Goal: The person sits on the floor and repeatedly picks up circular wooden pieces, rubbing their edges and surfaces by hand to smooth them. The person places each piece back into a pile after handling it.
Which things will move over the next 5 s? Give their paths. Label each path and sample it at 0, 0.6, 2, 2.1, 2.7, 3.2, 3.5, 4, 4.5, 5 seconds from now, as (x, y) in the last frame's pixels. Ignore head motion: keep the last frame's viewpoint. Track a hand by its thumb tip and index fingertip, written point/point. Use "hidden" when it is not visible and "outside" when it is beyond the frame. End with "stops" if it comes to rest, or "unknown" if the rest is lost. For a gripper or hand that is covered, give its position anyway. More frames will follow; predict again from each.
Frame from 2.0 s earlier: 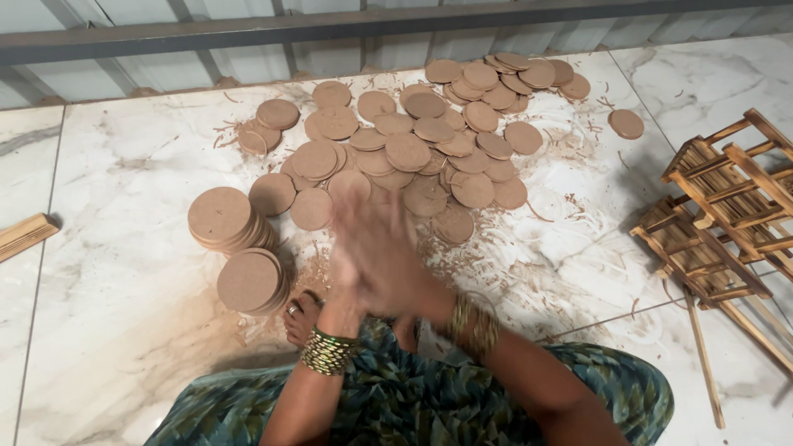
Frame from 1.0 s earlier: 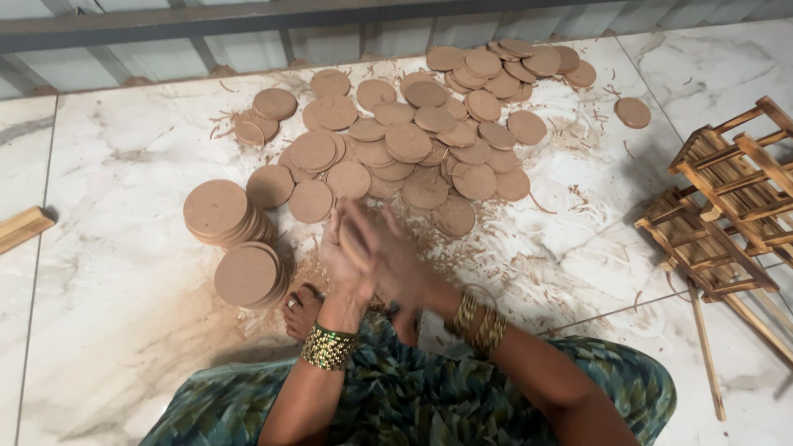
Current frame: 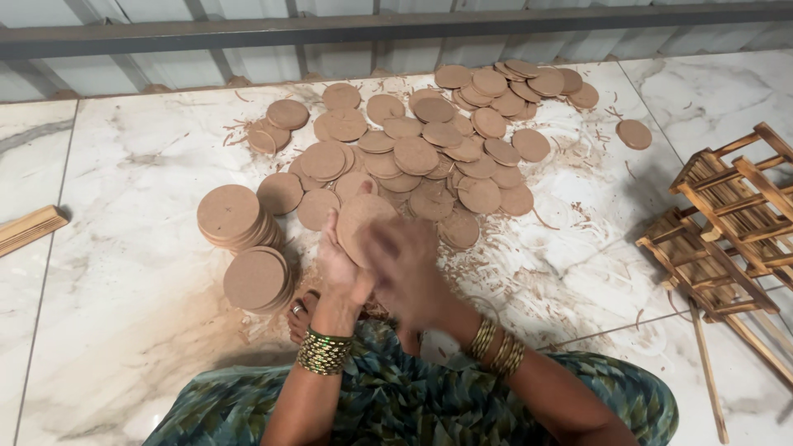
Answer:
small stack of round wooden discs: (365, 229) (389, 235) (369, 237) (383, 245) (375, 241) (397, 256) (383, 245) (408, 259) (398, 246) (412, 242)
dark sandpaper piece: hidden (378, 282) hidden hidden hidden hidden hidden hidden hidden (459, 234)
left hand: (338, 215)/(377, 193) (362, 219)/(400, 212) (352, 213)/(386, 203) (357, 219)/(388, 211) (360, 217)/(394, 209) (374, 228)/(405, 221) (366, 218)/(402, 209) (378, 221)/(411, 219) (378, 216)/(420, 204) (367, 216)/(407, 207)
right hand: (375, 278)/(363, 222) (381, 297)/(372, 221) (382, 316)/(366, 233) (392, 295)/(399, 214) (394, 314)/(378, 237) (402, 303)/(407, 217) (402, 311)/(398, 226) (388, 311)/(380, 229) (380, 355)/(357, 268) (474, 218)/(415, 216)

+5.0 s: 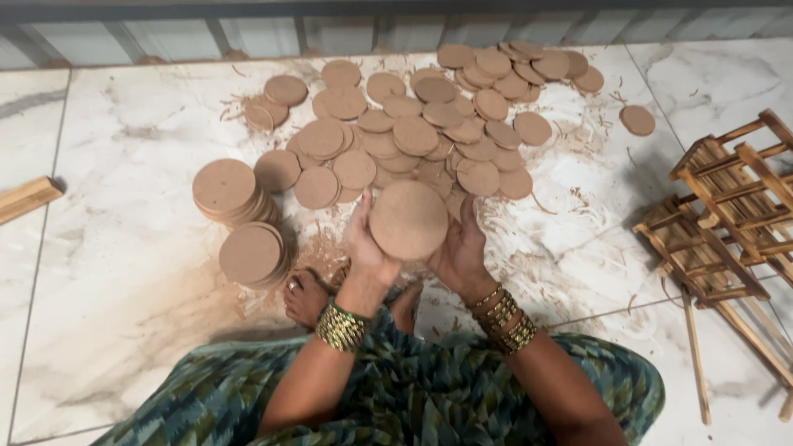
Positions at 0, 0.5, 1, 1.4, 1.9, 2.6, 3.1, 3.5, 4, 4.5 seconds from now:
small stack of round wooden discs: (409, 221) (375, 207) (358, 200) (382, 214) (363, 210) (363, 200) (362, 207) (388, 219) (383, 206) (387, 218)
left hand: (364, 193)/(405, 185) (349, 186)/(359, 172) (342, 181)/(349, 164) (362, 194)/(375, 195) (336, 181)/(371, 163) (329, 182)/(367, 159) (325, 191)/(361, 162) (355, 198)/(385, 177) (348, 197)/(385, 179) (365, 205)/(393, 188)
right hand: (471, 198)/(412, 195) (360, 249)/(360, 222) (378, 237)/(374, 231) (404, 203)/(401, 198) (346, 232)/(348, 191) (367, 273)/(364, 195) (382, 228)/(373, 184) (394, 201)/(387, 167) (391, 233)/(388, 183) (372, 259)/(357, 200)

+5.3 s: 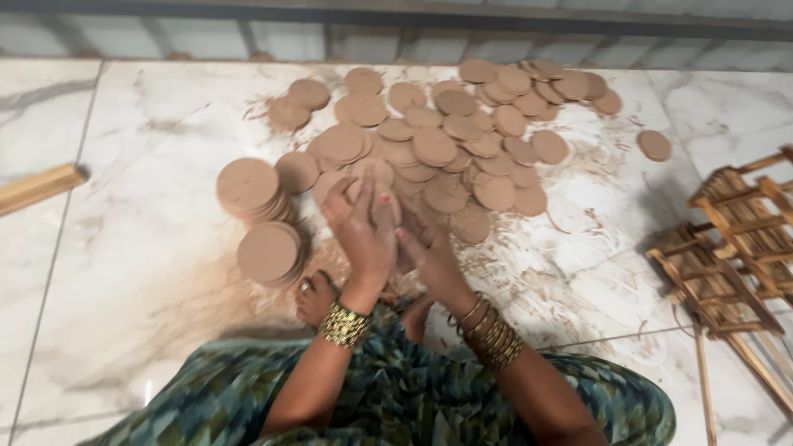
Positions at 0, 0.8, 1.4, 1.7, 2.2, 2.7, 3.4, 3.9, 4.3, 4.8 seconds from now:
small stack of round wooden discs: (375, 206) (267, 249) stops
small stack of round wooden discs: (494, 192) (494, 192) (494, 192) (493, 190) (453, 199) (405, 226) (421, 237) (409, 230) (422, 217) (417, 233)
dark sandpaper piece: (408, 242) (319, 248) hidden hidden hidden (440, 248) hidden hidden (481, 190) (417, 202)
left hand: (382, 199)/(367, 167) (190, 204)/(165, 226) (284, 184)/(206, 184) (348, 192)/(285, 171) (374, 203)/(338, 172) (414, 227)/(410, 212) (428, 249)/(431, 228) (413, 241)/(427, 222) (420, 224)/(418, 196) (413, 231)/(418, 206)
right hand: (398, 233)/(397, 198) (307, 251)/(318, 221) (442, 218)/(456, 195) (482, 217)/(506, 188) (470, 206)/(476, 205) (430, 226)/(420, 226) (412, 192)/(397, 200) (426, 212)/(423, 185) (510, 160)/(468, 148) (429, 177)/(402, 189)

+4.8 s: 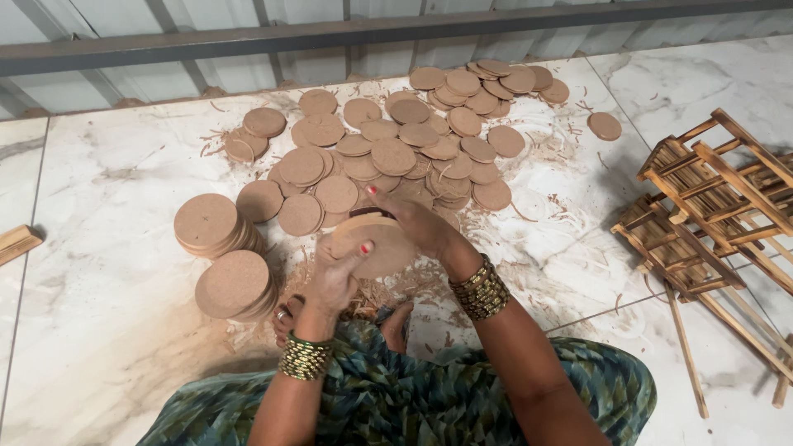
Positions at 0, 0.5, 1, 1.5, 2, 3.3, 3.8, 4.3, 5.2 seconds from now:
small stack of round wooden discs: (373, 245) (353, 230) (360, 223) (346, 218) (368, 232) (371, 227) (377, 238) (365, 230) (376, 243)
dark sandpaper piece: (375, 214) (375, 196) (396, 220) (412, 205) (439, 201) (430, 201) (407, 210) (418, 225) hidden
left hand: (374, 243)/(377, 218) (360, 234)/(357, 209) (352, 223)/(353, 202) (331, 222)/(336, 197) (373, 235)/(370, 212) (370, 229)/(366, 209) (355, 225)/(359, 208) (354, 218)/(355, 204) (385, 261)/(392, 238)
right hand: (382, 188)/(360, 203) (376, 203)/(370, 184) (377, 227)/(401, 187) (397, 218)/(393, 184) (418, 197)/(413, 174) (441, 183)/(414, 166) (414, 188)/(380, 182) (396, 228)/(384, 221) (391, 209)/(370, 192)

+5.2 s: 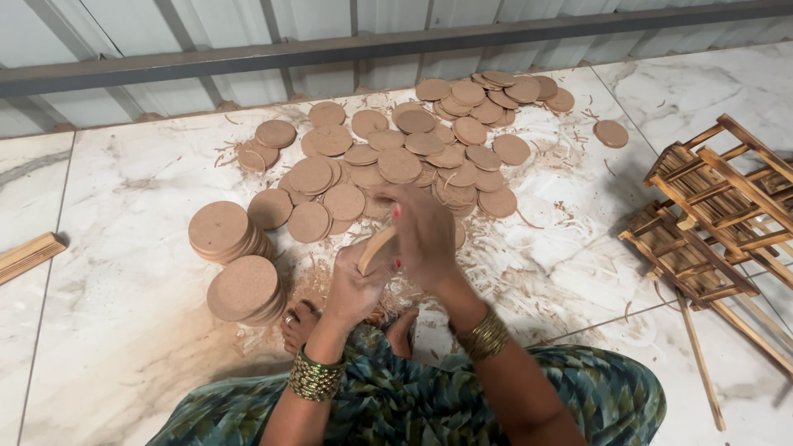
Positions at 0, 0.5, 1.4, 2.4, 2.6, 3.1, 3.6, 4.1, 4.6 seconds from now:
small stack of round wooden discs: (380, 247) (377, 230) (385, 242) (562, 331) (537, 313) (476, 269) (415, 224) (394, 239) (398, 231)
dark sandpaper piece: hidden hidden (433, 222) (456, 198) (533, 224) hidden hidden hidden (406, 196)
left hand: (390, 265)/(396, 243) (389, 241)/(393, 232) (371, 242)/(375, 219) (392, 238)/(406, 235) (445, 272)/(444, 265) (449, 284)/(444, 278) (410, 241)/(409, 235) (406, 251)/(411, 235) (397, 238)/(397, 215)
right hand: (393, 213)/(374, 197) (395, 226)/(408, 188) (411, 227)/(405, 227) (480, 172)/(450, 180) (532, 188)/(523, 216) (516, 274)/(532, 262) (439, 224)/(433, 192) (397, 192)/(385, 209) (426, 165)/(388, 184)

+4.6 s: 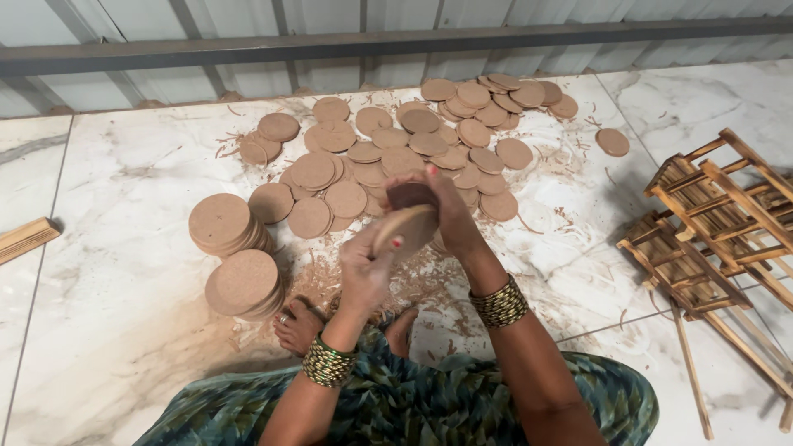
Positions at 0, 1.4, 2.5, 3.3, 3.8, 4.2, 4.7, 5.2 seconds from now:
small stack of round wooden discs: (405, 233) (374, 185) (363, 188) (364, 216) (366, 214) (378, 202) (382, 212) (346, 205)
dark sandpaper piece: (413, 197) (410, 170) (439, 168) hidden hidden (418, 181) (401, 181) hidden
left hand: (401, 239)/(402, 216) (379, 201)/(380, 178) (367, 204)/(367, 179) (371, 223)/(390, 205) (385, 217)/(389, 216) (380, 201)/(377, 193) (363, 199)/(368, 189) (320, 198)/(368, 181)
right hand: (434, 167)/(394, 184) (423, 165)/(418, 127) (473, 151)/(429, 144) (360, 206)/(365, 157) (361, 223)/(373, 177) (466, 166)/(402, 147) (440, 170)/(387, 167) (347, 247)/(330, 199)

